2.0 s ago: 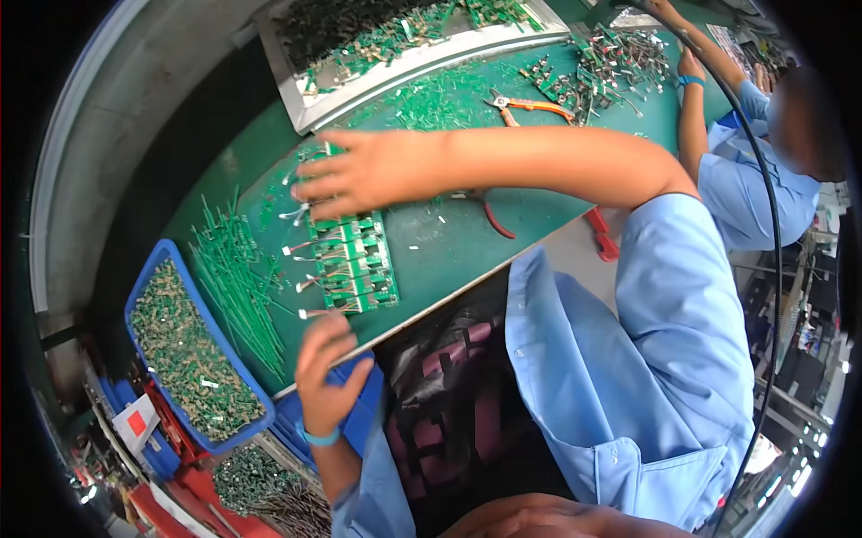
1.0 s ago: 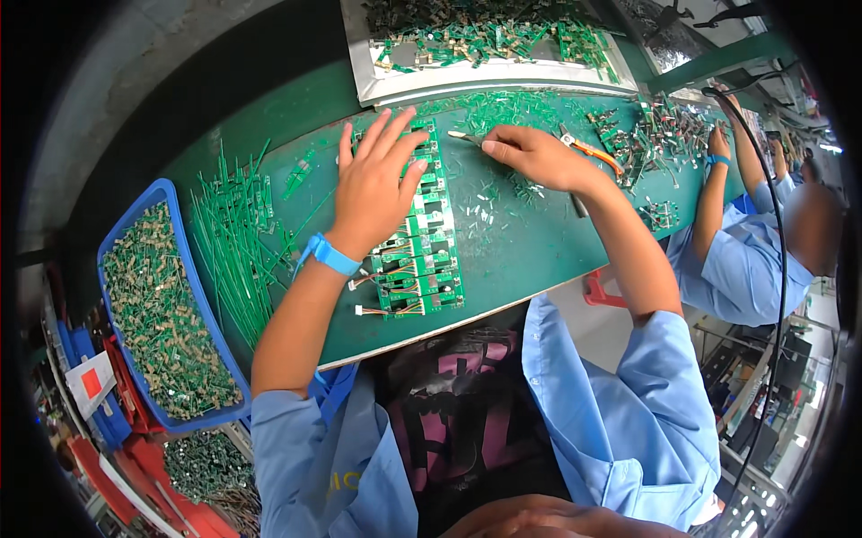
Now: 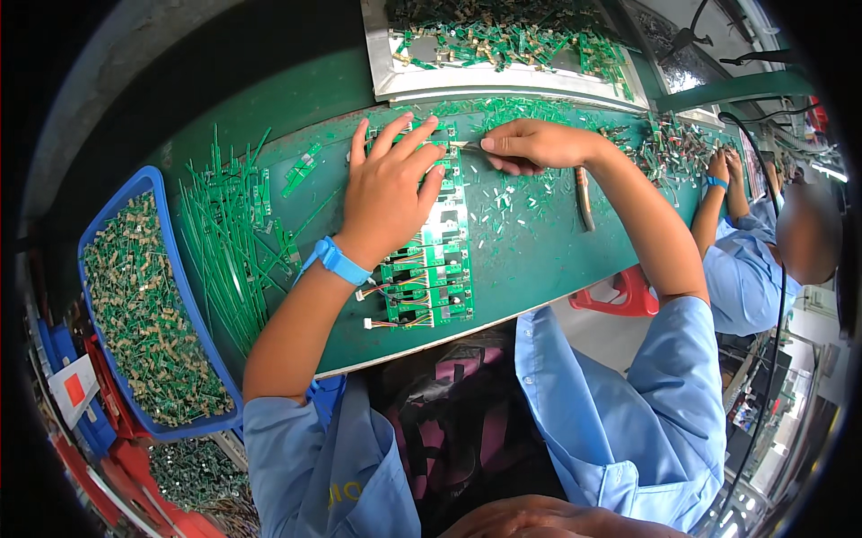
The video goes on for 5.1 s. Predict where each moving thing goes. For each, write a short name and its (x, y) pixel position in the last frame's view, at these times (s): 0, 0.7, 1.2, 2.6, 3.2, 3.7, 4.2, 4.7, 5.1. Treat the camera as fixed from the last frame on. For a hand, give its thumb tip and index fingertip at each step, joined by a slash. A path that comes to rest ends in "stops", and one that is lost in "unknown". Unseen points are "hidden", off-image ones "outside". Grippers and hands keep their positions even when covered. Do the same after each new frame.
red-handled cutters: (501, 152) (487, 147) (497, 187) (521, 255) (518, 269) (507, 306) (534, 233) stops
right hand: (482, 143)/(507, 169) (487, 142)/(516, 158) (491, 190)/(507, 207) (518, 257)/(529, 267) (517, 279)/(530, 283) (509, 314)/(516, 310) (502, 227)/(508, 217) (455, 176)/(469, 195) (456, 175)/(473, 193)

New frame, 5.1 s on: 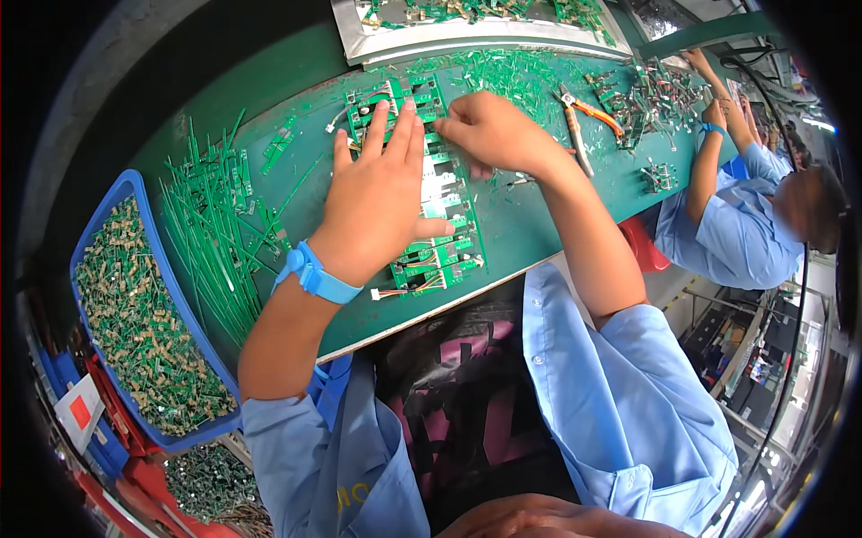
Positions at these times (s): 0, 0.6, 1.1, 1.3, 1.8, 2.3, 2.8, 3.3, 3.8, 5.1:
thin green circuit board edge strip: (462, 178) (463, 180) (465, 181) (469, 187) (499, 182) (439, 89) (504, 159) (521, 246) (537, 114) hidden
right hand: (442, 131)/(462, 149) (435, 103)/(457, 124) (446, 134)/(463, 154) (441, 134)/(460, 147) (477, 130)/(479, 148) (429, 101)/(436, 106) (485, 123)/(491, 132) (487, 246)/(490, 228) (519, 117)/(531, 90) (450, 177)/(462, 191)

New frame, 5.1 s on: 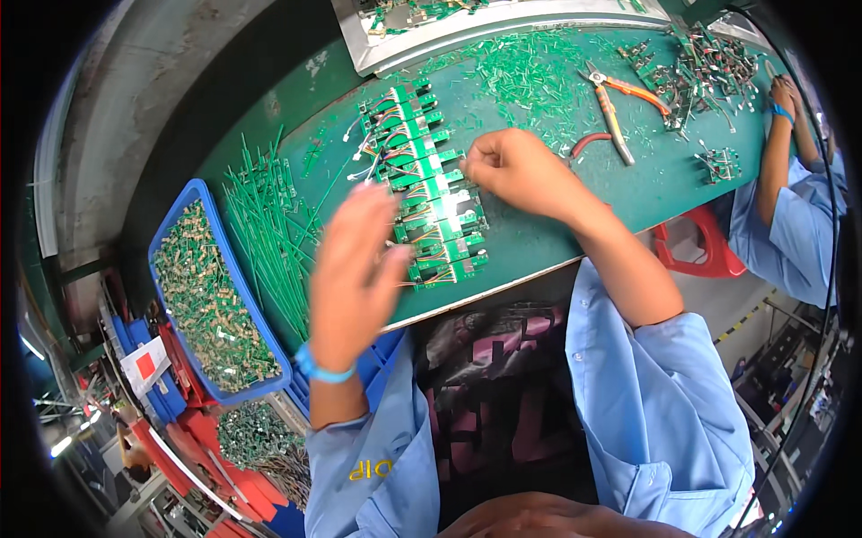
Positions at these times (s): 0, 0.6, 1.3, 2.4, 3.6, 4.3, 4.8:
green circuit board panel with wires: (424, 186) (421, 181) (422, 179) (425, 161) (433, 169) stops
orange-handled pliers: (610, 91) (610, 91) (610, 91) (605, 97) (464, 74) (483, 110) (494, 149)
left hand: (396, 250)/(376, 196) (466, 236)/(449, 177) (492, 279)/(469, 211) (493, 253)/(481, 186) (452, 139)/(428, 104) (446, 140)/(429, 115) (445, 148)/(429, 119)
right hand: (468, 172)/(484, 185) (490, 167)/(502, 186) (479, 225)/(493, 233) (603, 130)/(620, 84) (503, 62)/(468, 42) (534, 106)/(501, 78) (544, 143)/(510, 112)

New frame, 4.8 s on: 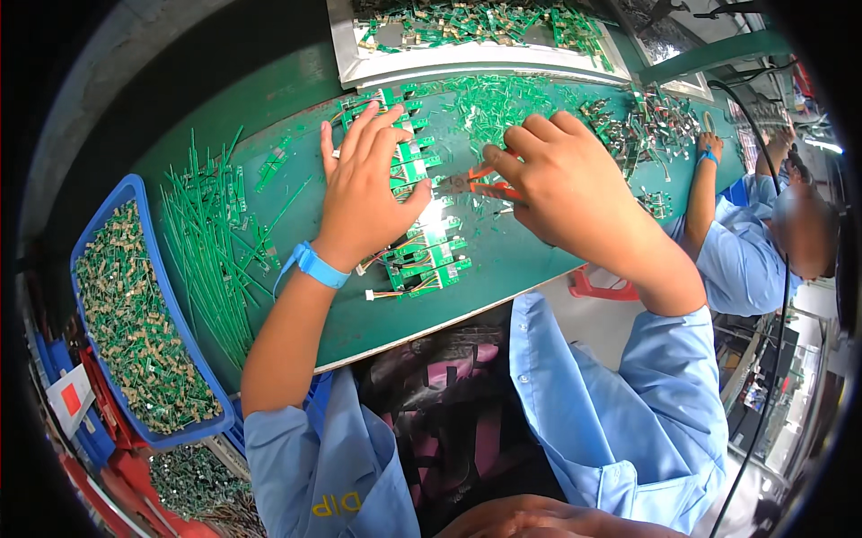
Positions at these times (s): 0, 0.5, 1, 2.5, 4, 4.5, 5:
green circuit board panel with wires: (411, 195) (410, 196) (409, 196) hidden (413, 166) stops
orange-handled pliers: (485, 184) (478, 192) (516, 201) (500, 232) (529, 204) (530, 219) (516, 248)
right hand: (521, 183)/(499, 151) (493, 182)/(501, 167) (552, 194)/(540, 167) (546, 239)/(522, 202) (544, 201)/(526, 193) (534, 206)/(516, 209) (611, 258)/(608, 282)

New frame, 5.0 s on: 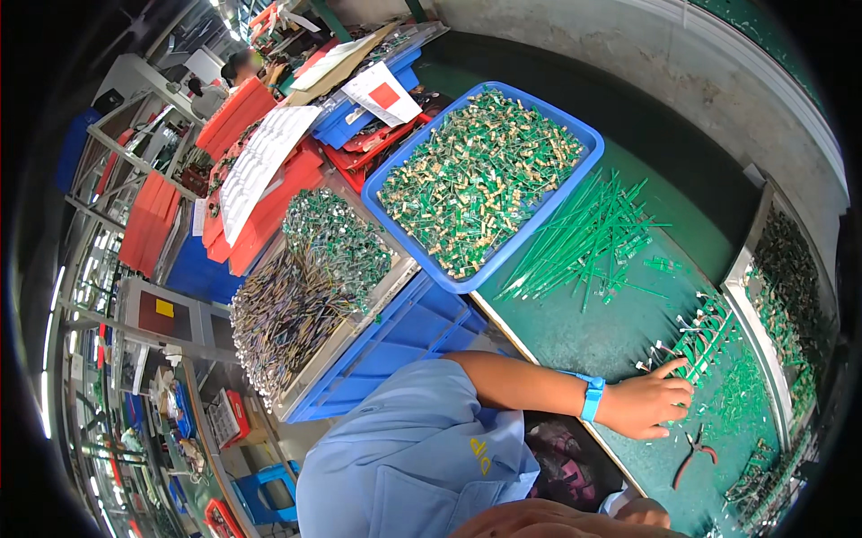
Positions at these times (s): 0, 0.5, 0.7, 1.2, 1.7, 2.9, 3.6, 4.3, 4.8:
orange-handled pliers: (680, 453) (664, 456) (654, 457) (656, 451) (659, 446) (666, 439) (691, 409) (698, 400) (699, 399)
left hand: (659, 436)/(674, 419) (646, 423)/(659, 413) (643, 425)/(655, 419) (645, 423)/(657, 419) (648, 423)/(657, 418) (648, 426)/(663, 413) (662, 404)/(691, 380) (668, 404)/(699, 372) (668, 406)/(699, 372)
right hand: (663, 536)/outside (620, 469)/(630, 457) (610, 471)/(621, 457) (612, 468)/(624, 454) (615, 465)/(627, 453) (632, 463)/(641, 445) (659, 434)/(661, 419) (675, 421)/(671, 415) (675, 422)/(674, 411)

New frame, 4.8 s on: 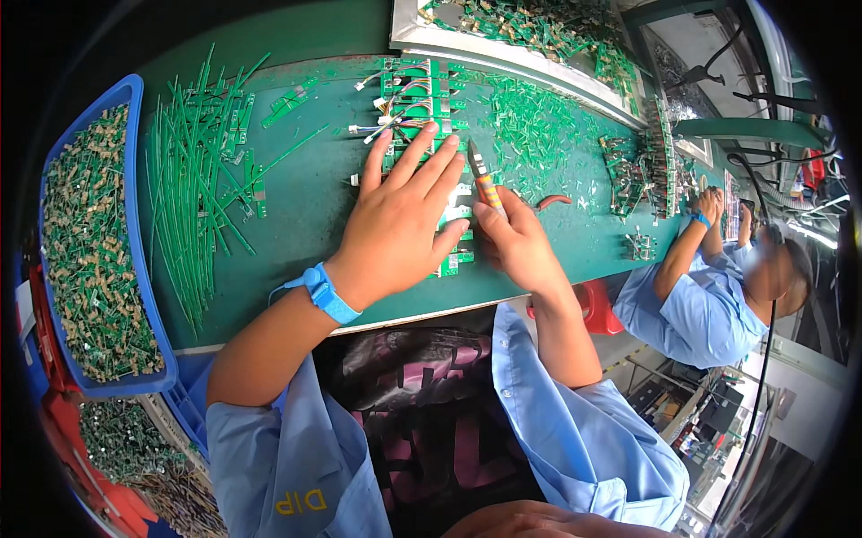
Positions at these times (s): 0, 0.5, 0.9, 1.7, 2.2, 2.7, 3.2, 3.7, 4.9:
green circuit board panel with wires: (426, 164) (425, 171) (425, 167) (424, 167) (421, 167) (414, 180) (403, 179) (413, 194) (396, 208)
orange-handled pliers: (486, 190) (485, 155) (484, 151) (480, 115) (524, 115) (615, 194) stops
left hand: (456, 220)/(459, 158) (456, 161)/(453, 113) (458, 161)/(455, 111) (455, 127)/(446, 73) (455, 127)/(447, 74) (393, 115)/(376, 69) (302, 307)/(288, 256) (398, 275)/(383, 207) (431, 156)/(436, 88)
right hand: (483, 218)/(472, 205) (483, 169)/(467, 166) (482, 167)/(467, 165) (477, 117)/(465, 130) (518, 139)/(514, 148) (452, 290)/(466, 240) (479, 134)/(513, 87) (445, 208)/(455, 163) (309, 236)/(297, 206)

